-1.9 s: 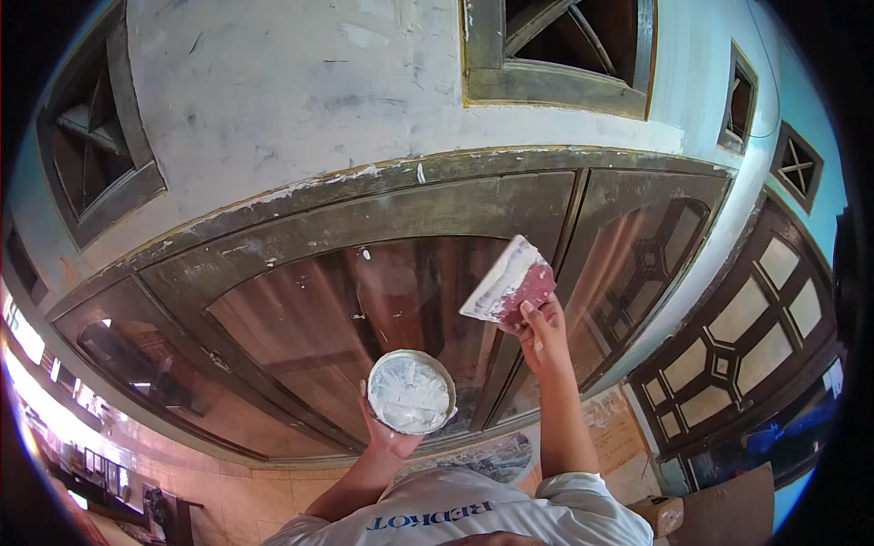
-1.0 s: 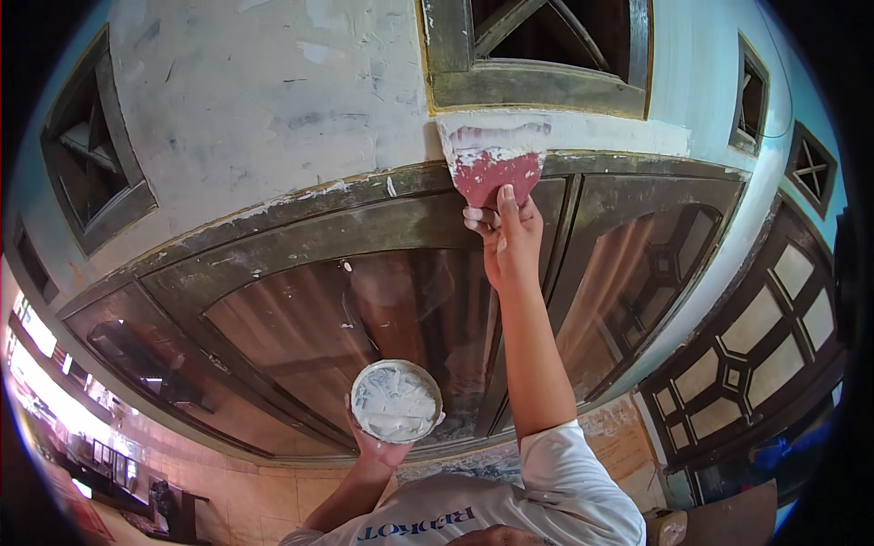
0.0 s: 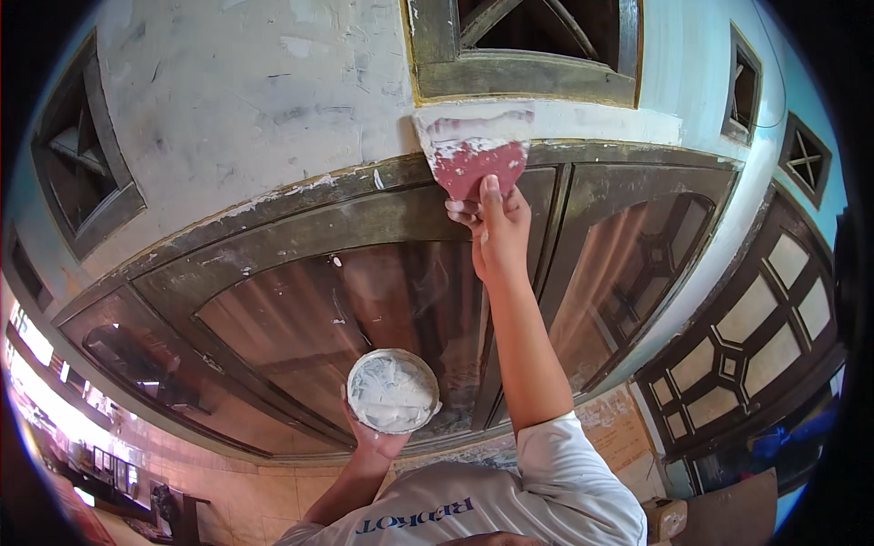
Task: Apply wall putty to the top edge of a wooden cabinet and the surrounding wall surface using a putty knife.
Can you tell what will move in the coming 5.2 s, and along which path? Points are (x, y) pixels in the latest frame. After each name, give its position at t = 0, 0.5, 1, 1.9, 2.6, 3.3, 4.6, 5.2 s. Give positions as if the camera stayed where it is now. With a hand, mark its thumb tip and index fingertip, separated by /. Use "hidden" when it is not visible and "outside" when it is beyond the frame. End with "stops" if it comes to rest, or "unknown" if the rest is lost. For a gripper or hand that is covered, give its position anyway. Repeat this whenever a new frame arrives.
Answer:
red putty knife: (475, 153) (471, 147) (485, 180) (545, 171) (559, 213) (417, 371) (357, 384) (369, 389)
round tub of white putty: (393, 392) (396, 393) (409, 396) (433, 396) (431, 397) (399, 406) (352, 405) (360, 409)
right hand: (492, 176)/(475, 175) (486, 174)/(472, 173) (503, 200)/(489, 199) (559, 194)/(540, 193) (573, 233)/(559, 232) (433, 357)/(446, 353) (371, 381)/(373, 377) (393, 380)/(387, 373)

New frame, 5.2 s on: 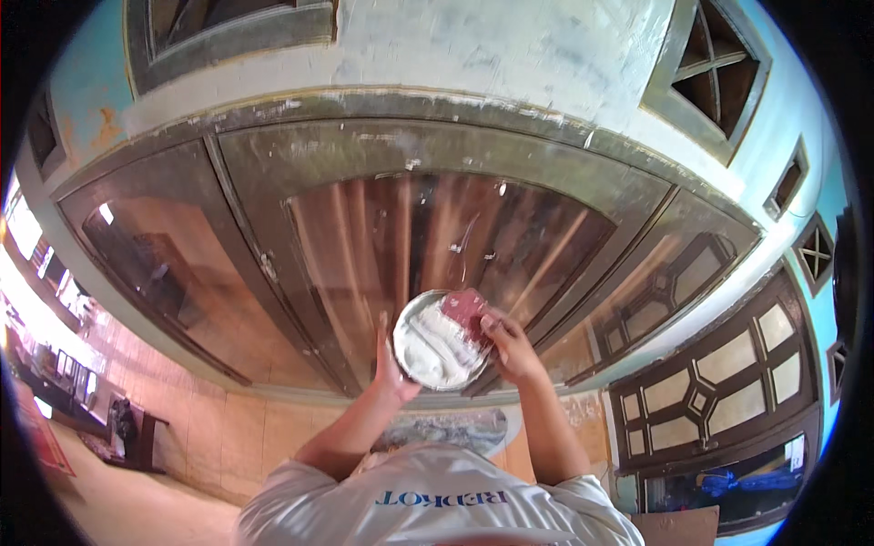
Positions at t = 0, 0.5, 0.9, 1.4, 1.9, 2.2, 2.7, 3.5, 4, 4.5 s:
red putty knife: (453, 322) (469, 314) (460, 318) (462, 342) (465, 248) (461, 229) (456, 234) (451, 248) (457, 248) (459, 253)
round tub of white putty: (441, 341) (454, 342) (443, 353) (446, 361) (447, 299) (450, 273) (450, 278) stops
left hand: (381, 313)/(431, 308) (358, 216)/(410, 216) (463, 312)/(479, 285) (462, 325)/(467, 309) (451, 244)/(448, 224) (454, 220)/(451, 199) (451, 232)/(455, 204) (441, 247)/(453, 212) (446, 250)/(458, 213) (449, 254)/(459, 216)
right hand: (485, 317)/(473, 310) (501, 305)/(486, 299) (482, 310)/(467, 308) (488, 325)/(468, 324) (500, 293)/(490, 268) (504, 276)/(503, 243) (498, 284)/(497, 252) stops

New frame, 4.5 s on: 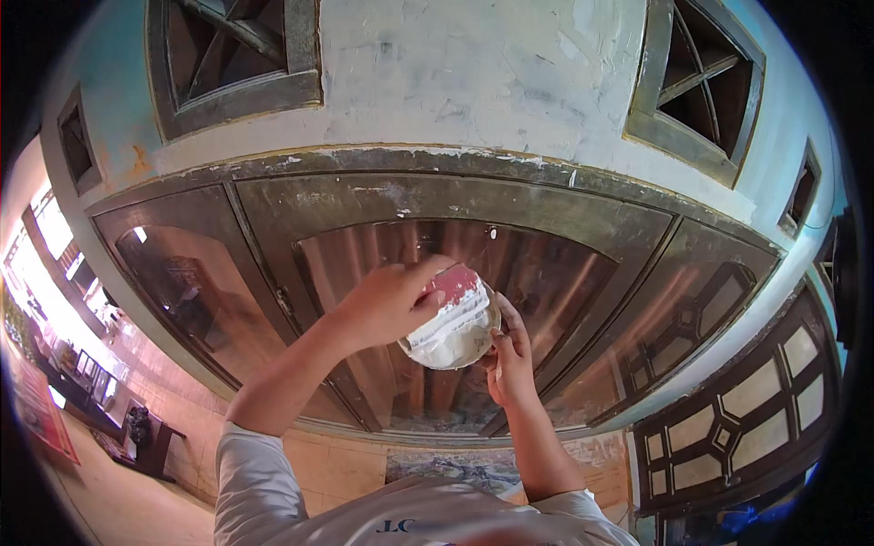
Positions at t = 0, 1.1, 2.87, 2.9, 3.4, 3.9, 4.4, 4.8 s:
red putty knife: (448, 298) (386, 288) (177, 173) (182, 170) (183, 170) (178, 181) (189, 193) (167, 201)
round tub of white putty: (448, 324) (443, 314) (430, 314) (433, 313) (426, 318) (401, 325) (409, 330) (407, 334)
left hand: (437, 298)/(449, 262) (364, 292)/(362, 276) (178, 191)/(181, 188) (179, 190)/(182, 187) (180, 190)/(187, 193) (175, 200)/(180, 200) (185, 211)/(191, 214) (159, 232)/(168, 230)
right hand: (492, 330)/(496, 297) (490, 325)/(493, 295) (481, 324)/(486, 290) (481, 324)/(486, 290) (473, 328)/(479, 294) (450, 333)/(451, 297) (458, 336)/(461, 303) (455, 341)/(457, 307)

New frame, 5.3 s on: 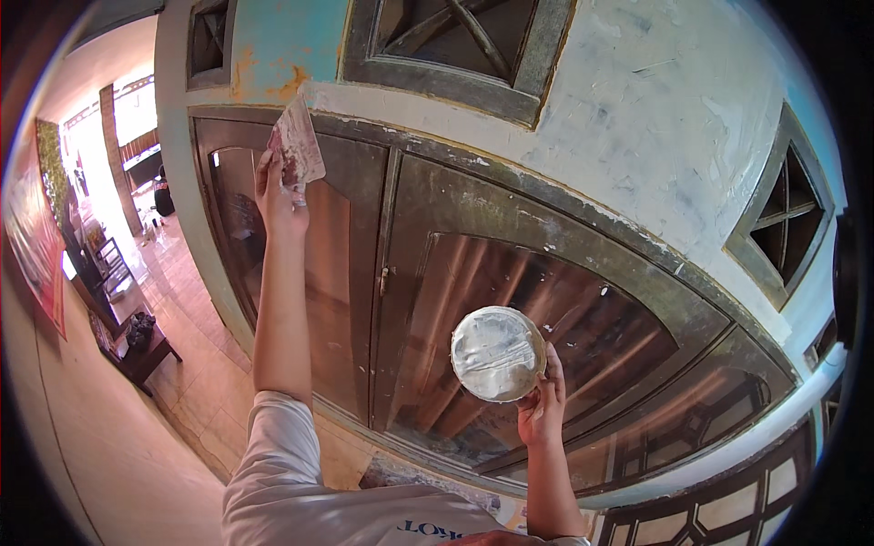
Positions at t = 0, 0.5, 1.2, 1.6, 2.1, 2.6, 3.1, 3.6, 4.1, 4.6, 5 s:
red putty knife: (296, 145) (322, 131) (327, 113) (326, 127) (335, 113) (346, 119) (353, 120) (385, 124) (402, 129) (448, 140) (450, 181)
round tub of white putty: (498, 354) (509, 360) (508, 355) (496, 351) (495, 344) (485, 336) (484, 326) (490, 335) (495, 344) (506, 357) (516, 363)
left hand: (273, 160)/(271, 151) (304, 144)/(302, 135) (315, 129)/(320, 138) (319, 138)/(323, 152) (326, 131)/(329, 131) (335, 137)/(337, 139) (342, 136)/(344, 141) (370, 142)/(374, 145) (391, 147)/(390, 149) (434, 159)/(433, 161) (438, 203)/(439, 204)
right hand: (540, 373)/(547, 346) (550, 380)/(557, 352) (548, 376)/(555, 348) (538, 369)/(543, 343) (539, 365)/(545, 336) (531, 356)/(537, 327) (534, 346)/(539, 315) (537, 356)/(543, 326) (540, 367)/(547, 336) (548, 381)/(555, 351) (557, 389)/(564, 360)

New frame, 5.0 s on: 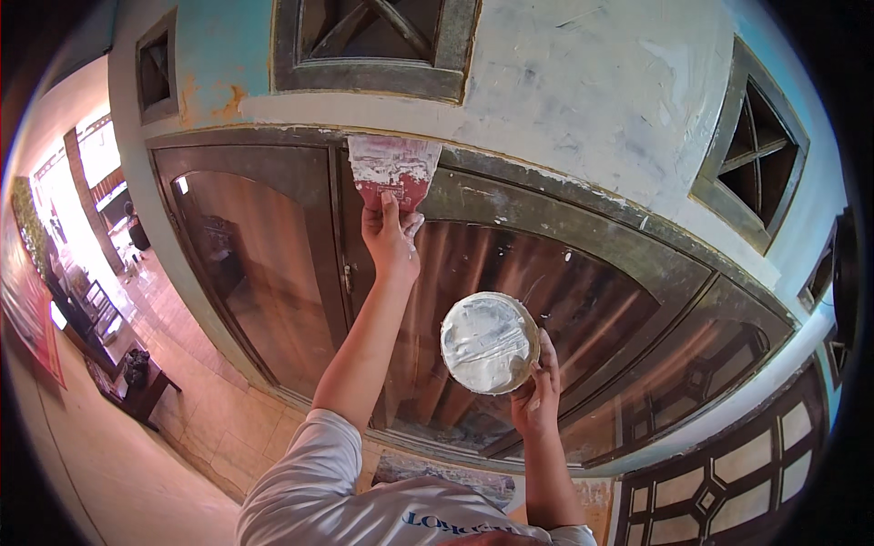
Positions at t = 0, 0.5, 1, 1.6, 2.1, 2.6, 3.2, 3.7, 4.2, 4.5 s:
red putty knife: (393, 171) (417, 175) (421, 171) (398, 136) (394, 161) (410, 216) (476, 369) (506, 380) (503, 386) (495, 387)
round tub of white putty: (489, 343) (494, 348) (494, 349) (484, 341) (480, 346) (483, 347) (504, 381) (536, 393) (525, 396) (516, 400)
left hand: (385, 194)/(387, 195) (409, 192)/(411, 195) (412, 190)/(414, 193) (385, 158)/(387, 159) (384, 180)/(388, 178) (389, 228)/(390, 226) (474, 341)/(476, 346) (497, 338)/(495, 345) (497, 380)/(530, 382) (490, 384)/(528, 382)
right hand: (535, 364)/(540, 333) (538, 368)/(543, 337) (539, 366)/(543, 336) (528, 361)/(532, 331) (525, 363)/(528, 336) (526, 365)/(530, 337) (545, 390)/(545, 363) (573, 402)/(571, 379) (563, 403)/(560, 380) (555, 407)/(553, 383)

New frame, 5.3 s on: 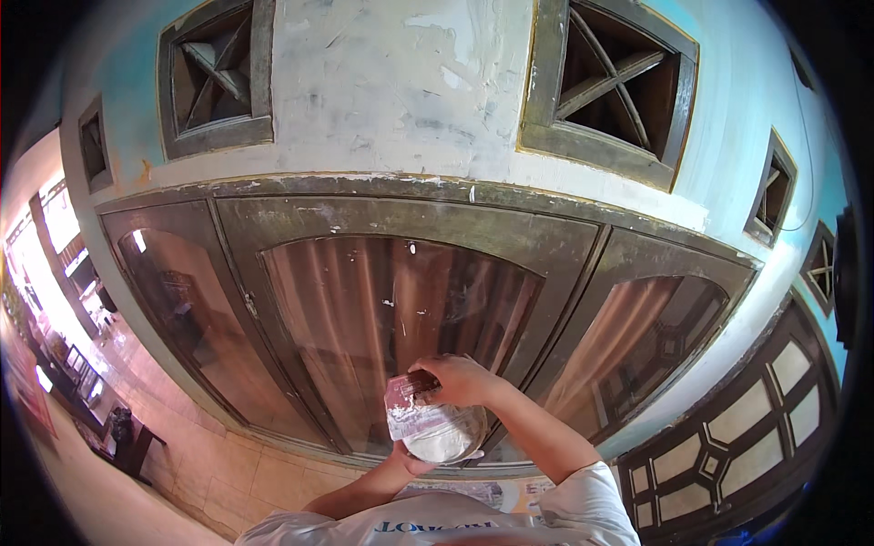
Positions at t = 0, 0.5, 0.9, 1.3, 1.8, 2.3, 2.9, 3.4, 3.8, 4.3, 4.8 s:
red putty knife: (414, 404) (424, 364) (409, 319) (412, 298) (398, 296) (429, 253) (471, 297) (577, 111) outside hidden hidden
round tub of white putty: (442, 425) (434, 385) (413, 342) (407, 332) (403, 325) (390, 304) (419, 292) (451, 287) (397, 290) (373, 285) (389, 285)
left hand: (407, 413)/(437, 407) (387, 365)/(434, 351) (354, 331)/(408, 307) (349, 310)/(409, 287) (341, 301)/(397, 276) (328, 285)/(394, 263) (361, 274)/(417, 249) (382, 266)/(455, 245) (329, 271)/(410, 243) (306, 266)/(389, 239) (327, 264)/(407, 243)
right hand: (424, 403)/(416, 373) (442, 367)/(436, 350) (431, 329)/(419, 301) (428, 300)/(414, 272) (416, 295)/(404, 274) (449, 252)/(450, 244) (507, 313)/(492, 292) (583, 140)/(590, 130) outside outside outside/(592, 0)

